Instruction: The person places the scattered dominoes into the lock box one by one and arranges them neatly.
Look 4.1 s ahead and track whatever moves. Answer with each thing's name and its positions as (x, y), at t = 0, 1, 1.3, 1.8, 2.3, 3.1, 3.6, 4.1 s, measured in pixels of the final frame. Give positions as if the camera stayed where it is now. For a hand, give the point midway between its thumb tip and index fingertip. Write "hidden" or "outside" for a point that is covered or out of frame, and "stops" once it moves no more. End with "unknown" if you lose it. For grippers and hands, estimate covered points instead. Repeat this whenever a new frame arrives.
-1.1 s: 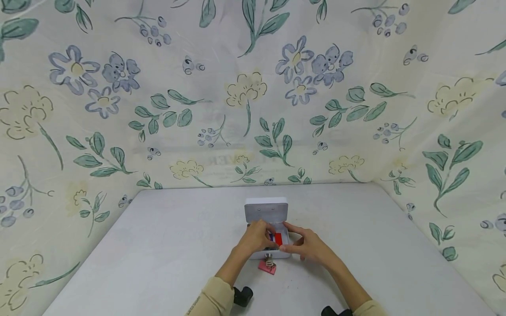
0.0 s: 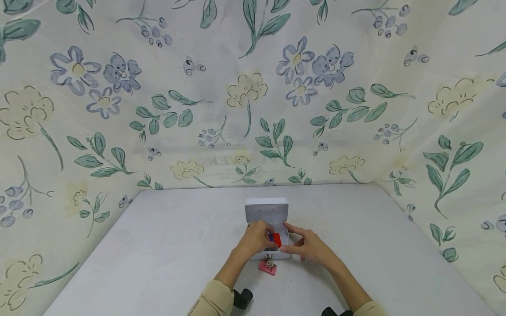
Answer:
left hand: (271, 241) (272, 240) (270, 240) (264, 244) (255, 251) (254, 258) (256, 259) (256, 264)

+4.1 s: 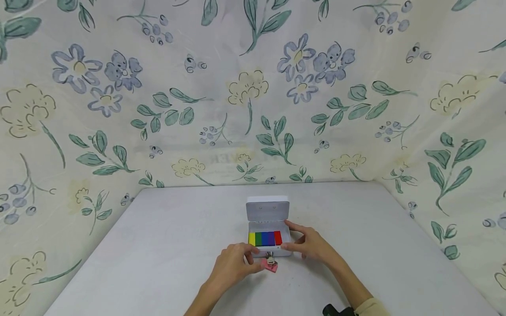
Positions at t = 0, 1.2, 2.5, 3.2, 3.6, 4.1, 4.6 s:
pink domino: (269, 266) (269, 266) (270, 272) (267, 273) (259, 274) stops
left hand: (257, 262) (256, 267) (261, 276) (256, 278) (247, 279) (256, 277) (258, 280)

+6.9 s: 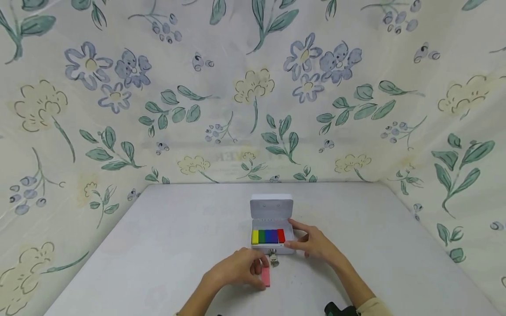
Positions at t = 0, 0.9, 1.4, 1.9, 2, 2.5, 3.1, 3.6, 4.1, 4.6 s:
pink domino: (266, 276) (267, 275) (269, 268) (271, 260) (271, 259) (273, 248) (279, 235) (278, 233) (281, 231) (284, 232)
left hand: (262, 280) (263, 278) (265, 270) (266, 262) (266, 261) (268, 249) (274, 237) (273, 234) (276, 233) (279, 233)

